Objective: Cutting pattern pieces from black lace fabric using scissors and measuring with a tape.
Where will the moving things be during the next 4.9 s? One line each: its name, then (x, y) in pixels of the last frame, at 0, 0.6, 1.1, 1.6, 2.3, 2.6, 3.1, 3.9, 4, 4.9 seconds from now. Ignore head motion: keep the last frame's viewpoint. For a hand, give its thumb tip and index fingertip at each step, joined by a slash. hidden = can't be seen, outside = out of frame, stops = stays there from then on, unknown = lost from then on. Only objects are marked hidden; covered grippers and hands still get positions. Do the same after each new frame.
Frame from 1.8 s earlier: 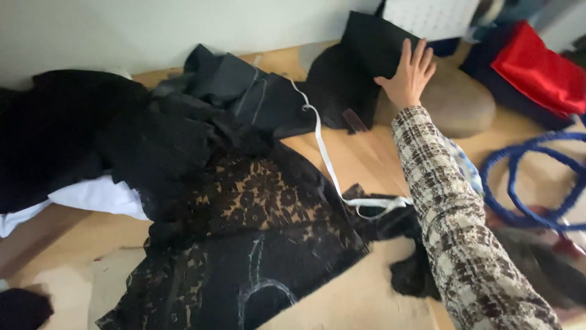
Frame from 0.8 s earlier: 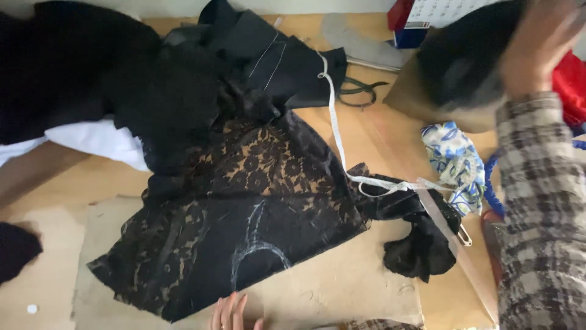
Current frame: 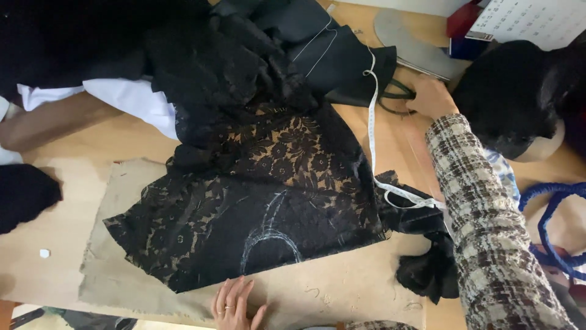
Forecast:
large green-handled scissors: (394, 96) hidden hidden outside outside (364, 317) (362, 310) (365, 290) (360, 286) (338, 261)
left hand: (267, 301)/(251, 282) (273, 300)/(257, 278) (273, 303)/(265, 285) (311, 309)/(316, 290) (324, 262)/(335, 247) (316, 254)/(334, 245) (315, 254)/(334, 245) (315, 254)/(335, 245) (316, 253)/(335, 244) (321, 256)/(338, 246)

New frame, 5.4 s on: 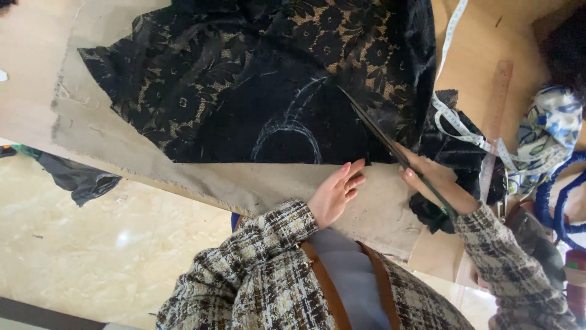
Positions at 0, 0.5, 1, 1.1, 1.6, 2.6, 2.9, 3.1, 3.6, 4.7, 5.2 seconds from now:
large green-handled scissors: (398, 154) (402, 137) (394, 112) (395, 111) (408, 103) (391, 79) (392, 77) (411, 87) (369, 214) (217, 248) (194, 235)
black floral lace fabric: (279, 46) (279, 46) (279, 46) (279, 46) (279, 46) (279, 46) (279, 46) (279, 46) (279, 46) (279, 46) (230, 62)
left hand: (346, 166)/(363, 160) (348, 166)/(366, 159) (351, 166)/(367, 160) (351, 166)/(367, 160) (350, 164)/(369, 160) (350, 162)/(370, 159) (350, 163)/(370, 160) (350, 165)/(370, 159) (325, 188)/(337, 186) (199, 195)/(210, 194) (192, 172)/(192, 161)
right hand: (403, 164)/(393, 143) (408, 149)/(395, 123) (399, 126)/(379, 100) (399, 121)/(381, 99) (415, 121)/(390, 95) (391, 96)/(363, 70) (391, 94)/(365, 66) (420, 109)/(392, 75) (396, 265)/(369, 230) (212, 267)/(222, 234) (183, 253)/(200, 220)

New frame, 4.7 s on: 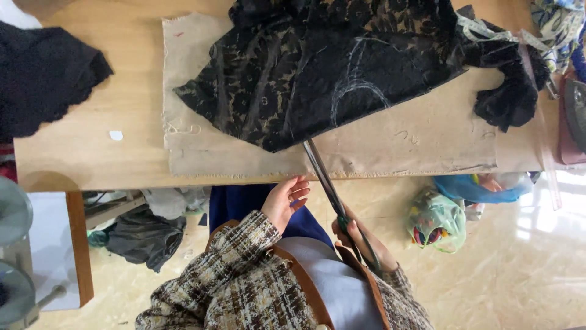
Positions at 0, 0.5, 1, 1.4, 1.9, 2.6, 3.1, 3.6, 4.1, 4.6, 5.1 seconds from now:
large green-handled scissors: (339, 209) (318, 203) (306, 201) (297, 198) (290, 188) (278, 166) (275, 163) (271, 134) (267, 120) (264, 108) (262, 88)
black floral lace fabric: (284, 55) (269, 69) (267, 69) (265, 67) (263, 67) (260, 61) (260, 59) (263, 51) (267, 42) (279, 35) (280, 25)
left hand: (297, 178)/(303, 177) (287, 159)/(286, 147) (285, 155)/(282, 142) (279, 147)/(278, 144) (272, 140)/(270, 138) (251, 125)/(250, 126) (238, 113)/(238, 116) (231, 104)/(231, 106) (219, 85)/(217, 87) (210, 54)/(208, 52) (207, 59)/(204, 58)
right hand: (347, 220)/(334, 199) (319, 217)/(313, 192) (304, 212)/(304, 192) (298, 204)/(298, 186) (294, 189)/(288, 176) (286, 166)/(281, 155) (281, 169)/(272, 161) (276, 128)/(271, 127) (272, 113)/(267, 115) (266, 110)/(250, 112) (261, 78)/(264, 90)

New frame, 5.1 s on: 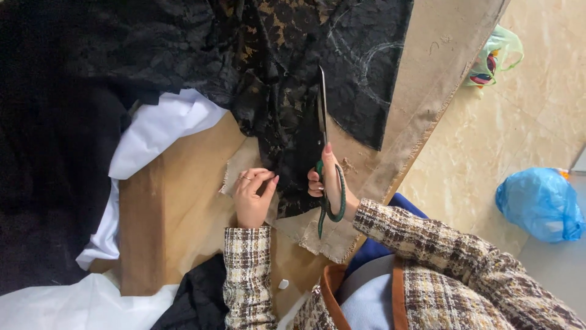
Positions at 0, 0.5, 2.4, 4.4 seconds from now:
large green-handled scissors: (324, 147) (322, 137) (520, 32) (483, 32)
black floral lace fabric: (279, 96) (280, 89) hidden outside
right hand: (325, 143)/(319, 145) (323, 134)/(315, 137) (550, 30)/(499, 33) (522, 25)/(490, 23)

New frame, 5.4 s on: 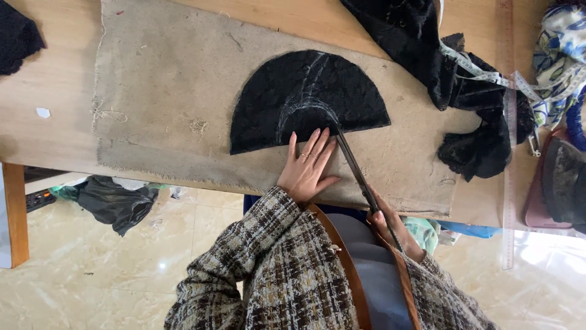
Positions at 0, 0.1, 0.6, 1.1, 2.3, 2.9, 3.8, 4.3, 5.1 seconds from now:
large green-handled scissors: (372, 200) (372, 200) (377, 189) (388, 179) (411, 154) (409, 117) (399, 89) (424, 144) (300, 229)
left hand: (341, 180)/(336, 140) (341, 180)/(336, 140) (341, 179)/(338, 140) (342, 178)/(338, 139) (343, 177)/(339, 138) (344, 177)/(338, 136) (344, 175)/(338, 135) (343, 176)/(340, 142) (243, 167)/(250, 136)
right hand: (377, 205)/(368, 183) (378, 206)/(367, 184) (383, 199)/(372, 176) (397, 189)/(381, 169) (419, 162)/(394, 144) (414, 127)/(389, 110) (411, 102)/(383, 89) (447, 163)/(410, 141) (302, 250)/(299, 224)

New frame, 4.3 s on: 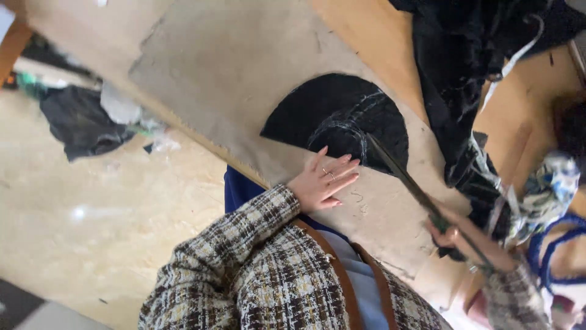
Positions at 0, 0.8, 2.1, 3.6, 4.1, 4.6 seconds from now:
large green-handled scissors: (430, 209) (282, 236) (268, 214) (247, 176) (242, 162) (245, 144)
left hand: (342, 205)/(358, 174) (263, 153)/(285, 128) (261, 151)/(282, 126) (251, 131)/(280, 114) (254, 121)/(281, 110) (255, 117)/(282, 107)
right hand: (449, 233)/(415, 202) (279, 256)/(281, 231) (270, 224)/(273, 202) (251, 194)/(250, 171) (238, 175)/(231, 152) (242, 153)/(248, 140)

